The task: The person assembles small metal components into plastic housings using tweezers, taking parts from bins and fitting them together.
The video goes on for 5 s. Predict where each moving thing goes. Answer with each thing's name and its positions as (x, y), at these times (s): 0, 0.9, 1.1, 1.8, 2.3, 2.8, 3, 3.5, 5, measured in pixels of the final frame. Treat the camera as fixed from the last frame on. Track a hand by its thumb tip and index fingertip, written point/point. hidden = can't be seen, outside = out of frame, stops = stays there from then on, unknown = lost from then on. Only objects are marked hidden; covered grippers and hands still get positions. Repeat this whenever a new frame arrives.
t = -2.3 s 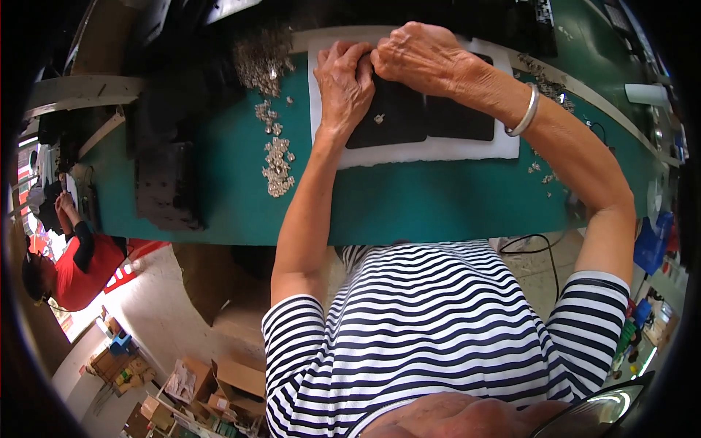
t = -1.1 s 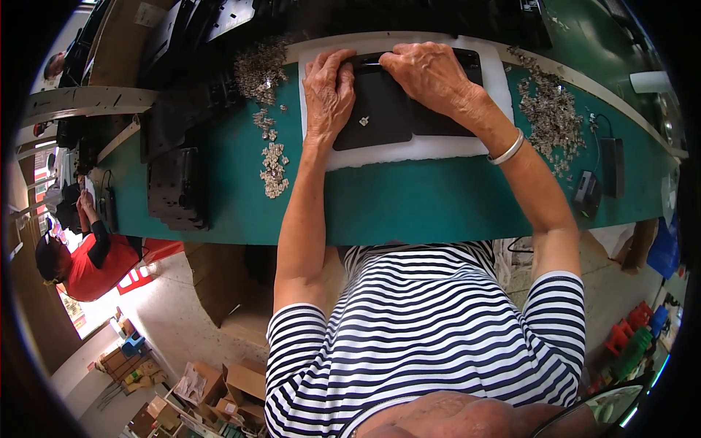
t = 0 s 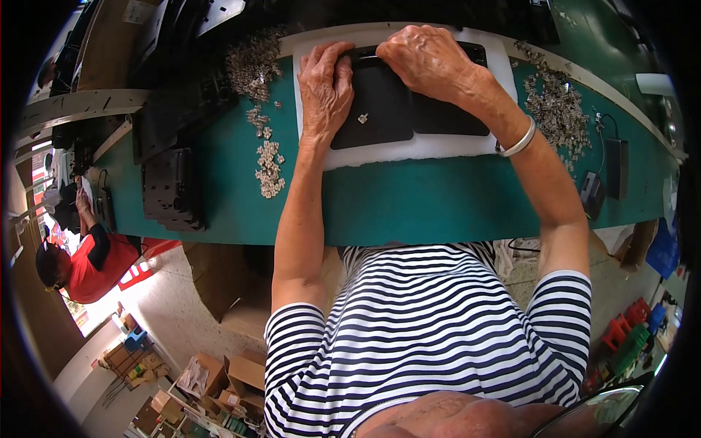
small screwdriver with blue handle: (378, 57) (381, 54) (380, 54) (379, 53) (379, 45) (379, 37) (378, 35) (409, 64) (386, 107)
small metal contact clip: (363, 118) (363, 118) (363, 118) (363, 118) (363, 118) (363, 118) (363, 118) (363, 118) (378, 137)
right hand: (391, 52)/(398, 54) (391, 54)/(392, 50) (391, 54)/(393, 51) (392, 51)/(394, 49) (372, 60)/(380, 54) (373, 55)/(381, 54) (394, 44)/(396, 42) (418, 73)/(415, 65) (396, 113)/(394, 104)

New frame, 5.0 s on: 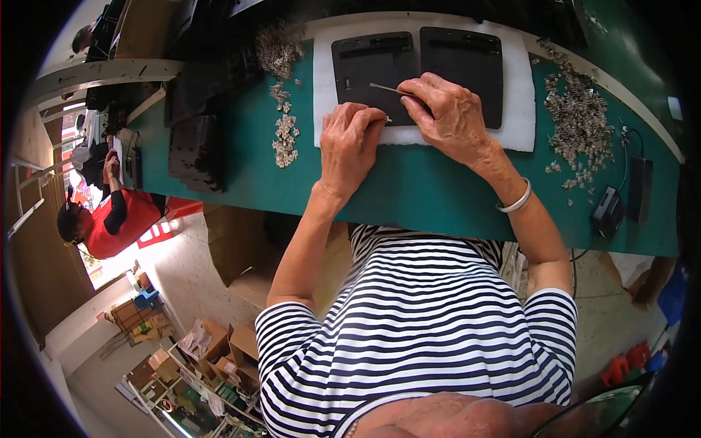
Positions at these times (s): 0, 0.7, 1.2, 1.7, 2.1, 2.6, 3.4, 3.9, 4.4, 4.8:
small screwdriver with blue handle: (400, 92) (402, 99) (403, 103) (400, 130) (397, 149) (388, 142) (407, 87) (406, 87) (406, 87) (391, 71)
small metal contact clip: (388, 119) hidden hidden hidden hidden (380, 130) (333, 56) hidden hidden hidden
left hand: (377, 123)/(378, 114) (384, 130)/(384, 121) (389, 112)/(396, 114) (388, 110)/(400, 119) (382, 123)/(390, 140) (365, 118)/(370, 130) (324, 55)/(323, 61) (332, 55)/(326, 59) (328, 55)/(320, 60) (331, 50)/(330, 48)
right hand: (409, 98)/(408, 90) (409, 102)/(409, 95) (399, 116)/(400, 102) (411, 124)/(407, 113) (406, 138)/(395, 127) (400, 133)/(394, 121) (412, 93)/(417, 86) (412, 94)/(415, 84) (413, 93)/(413, 83) (404, 77)/(404, 71)

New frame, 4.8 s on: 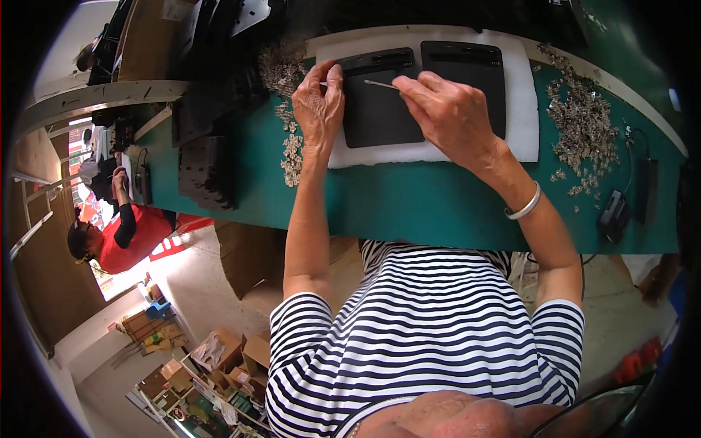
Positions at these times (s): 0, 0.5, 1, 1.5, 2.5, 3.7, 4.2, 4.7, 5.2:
small screwdriver with blue handle: (395, 88) (372, 73) (373, 73) (369, 74) hidden (368, 73) stops
left hand: (335, 67)/(333, 64) (343, 66)/(339, 65) (345, 65)/(341, 66) (342, 67)/(338, 65) (366, 84)/(353, 72) (366, 84)/(353, 66) (366, 85)/(352, 68) stops
right hand: (408, 93)/(408, 87) (387, 74)/(392, 75) (387, 74)/(392, 75) (385, 73)/(386, 73) (352, 82)/(356, 76) (387, 74)/(386, 72) (386, 74)/(385, 70) (370, 81)/(371, 75) (388, 76)/(385, 71)

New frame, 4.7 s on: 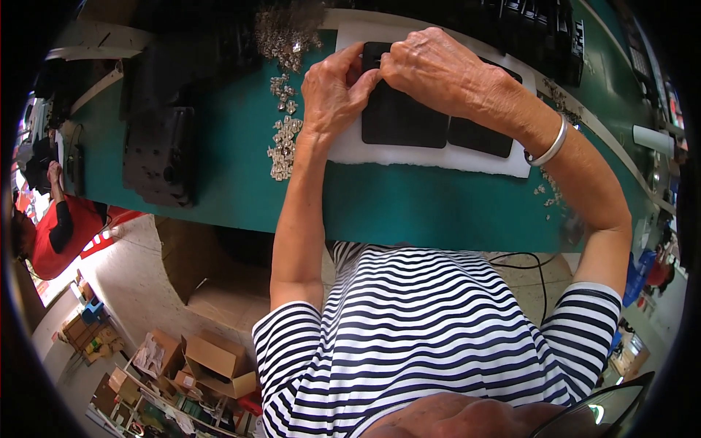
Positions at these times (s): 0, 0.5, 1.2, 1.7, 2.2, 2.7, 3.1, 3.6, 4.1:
small screwdriver with blue handle: (387, 63) (385, 64) (482, 134) (421, 87) (386, 60) (387, 60) (388, 59) (389, 58) (378, 56)
black plastic housing: (404, 101) (403, 98) (391, 90) (399, 86) (400, 91) stops
left hand: (380, 74)/(366, 58) (378, 69)/(367, 57) (379, 51)/(387, 31) (355, 84)/(339, 62) (366, 85)/(347, 62) (367, 86)/(350, 68) (371, 87)/(355, 65) (370, 83)/(355, 63) (371, 83)/(354, 69)
right hand: (393, 74)/(395, 67) (409, 72)/(406, 66) (484, 142)/(482, 125) (430, 98)/(424, 83) (397, 73)/(393, 63) (402, 77)/(401, 66) (393, 62)/(396, 64) (399, 65)/(395, 58) (391, 66)/(389, 62)

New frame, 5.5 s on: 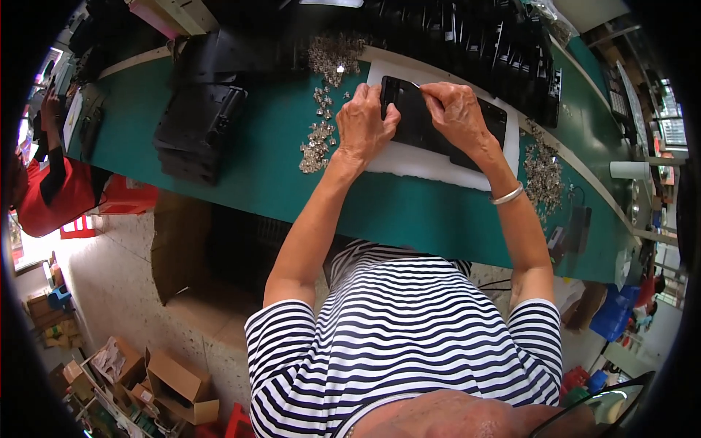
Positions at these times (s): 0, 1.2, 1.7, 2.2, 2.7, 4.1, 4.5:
small screwdriver with blue handle: (422, 89) (407, 92) (404, 88) (441, 72) hidden (469, 93) (446, 85)
black plastic housing: (419, 116) (415, 117) (413, 117) (415, 116) (436, 109) (408, 125) (409, 126)
left hand: (391, 105)/(380, 90) (391, 107)/(378, 93) (390, 109)/(381, 93) (384, 101)/(374, 82) (390, 95)/(382, 71) (395, 109)/(395, 83) (395, 111)/(403, 86)
right hand: (426, 92)/(423, 90) (418, 99)/(418, 100) (411, 98)/(413, 98) (442, 81)/(440, 77) (460, 126)/(467, 109) (471, 82)/(463, 80) (442, 80)/(442, 82)

